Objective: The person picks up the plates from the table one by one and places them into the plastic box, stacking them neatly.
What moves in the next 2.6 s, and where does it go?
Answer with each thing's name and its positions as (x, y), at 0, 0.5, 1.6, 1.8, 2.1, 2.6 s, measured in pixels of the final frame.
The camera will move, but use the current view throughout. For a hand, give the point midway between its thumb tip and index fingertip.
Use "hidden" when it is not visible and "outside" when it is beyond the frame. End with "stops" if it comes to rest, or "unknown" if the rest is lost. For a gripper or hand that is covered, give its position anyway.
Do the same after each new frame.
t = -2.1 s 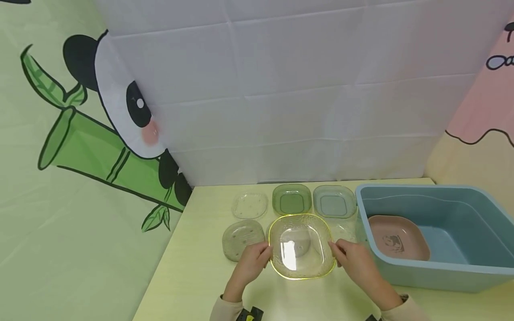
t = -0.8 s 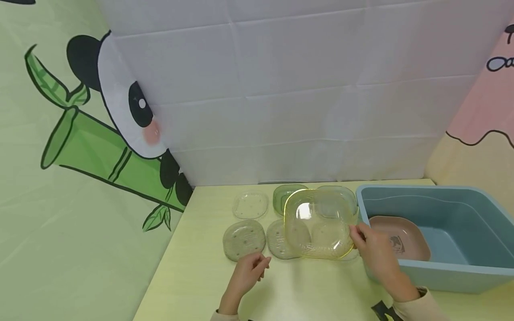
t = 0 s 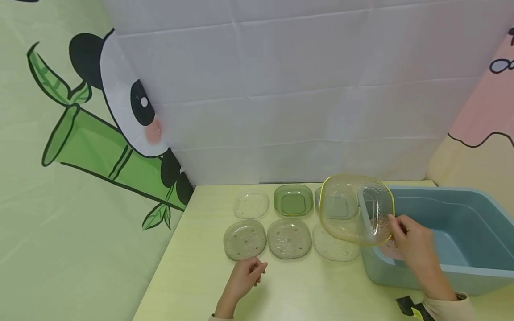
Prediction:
clear plate with gold rim: (357, 210) (384, 207) (419, 211) (419, 215) (421, 219) (415, 221)
left hand: (259, 267) (259, 266) (258, 270) (257, 271) (256, 274) (255, 279)
right hand: (382, 223) (411, 221) (451, 224) (451, 223) (451, 222) (439, 218)

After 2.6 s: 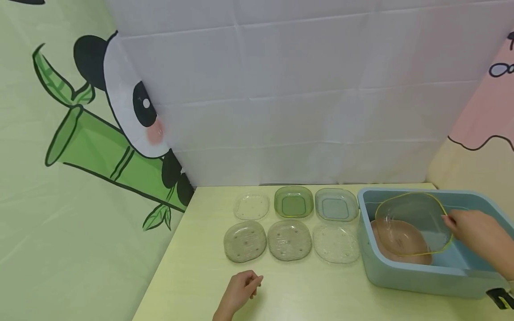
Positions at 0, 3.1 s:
clear plate with gold rim: (414, 224) (402, 243)
left hand: (255, 280) (251, 291)
right hand: (439, 221) (432, 252)

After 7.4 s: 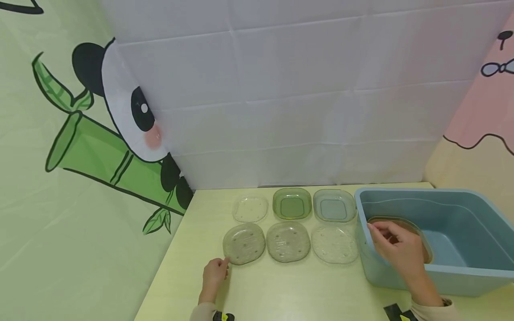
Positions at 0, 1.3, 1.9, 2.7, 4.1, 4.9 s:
smoky gray transparent plate: (244, 243) (243, 243) (242, 239) (260, 237) (298, 238) (307, 232)
left hand: (222, 262) (220, 258) (219, 254) (234, 252) (269, 256) (276, 251)
right hand: (363, 227) (368, 232) (365, 232) (364, 234) (359, 238) (335, 249)

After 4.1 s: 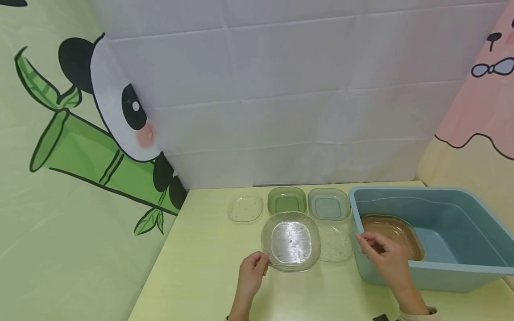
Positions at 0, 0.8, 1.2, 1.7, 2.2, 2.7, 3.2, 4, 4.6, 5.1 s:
smoky gray transparent plate: (291, 241) (300, 234) (302, 235) (303, 237) (304, 231) (311, 219) (335, 207) (360, 205) (381, 205) (390, 210)
left hand: (262, 258) (269, 253) (270, 254) (271, 255) (272, 252) (268, 255) (264, 259) (259, 262) stops
right hand: (352, 240) (328, 252) (321, 254) (321, 253) (323, 244) (330, 232) (354, 223) (377, 223) (397, 224) (411, 230)

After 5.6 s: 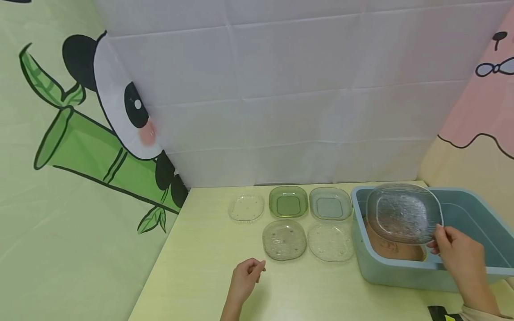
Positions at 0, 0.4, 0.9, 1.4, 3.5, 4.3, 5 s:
smoky gray transparent plate: (404, 213) (406, 216) (409, 222) (403, 213) (389, 223) (389, 226) hidden
left hand: (257, 264) (257, 264) (257, 265) (261, 262) (251, 273) stops
right hand: (427, 233) (429, 233) (431, 233) (421, 217) (405, 218) (413, 232) unknown

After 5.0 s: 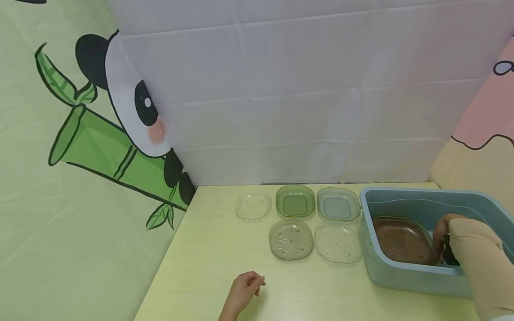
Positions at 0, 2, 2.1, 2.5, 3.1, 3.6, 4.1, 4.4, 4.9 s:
left hand: (257, 279) (252, 283) (252, 283) (254, 281) (255, 280) (257, 279) (263, 273) (266, 270) (273, 259)

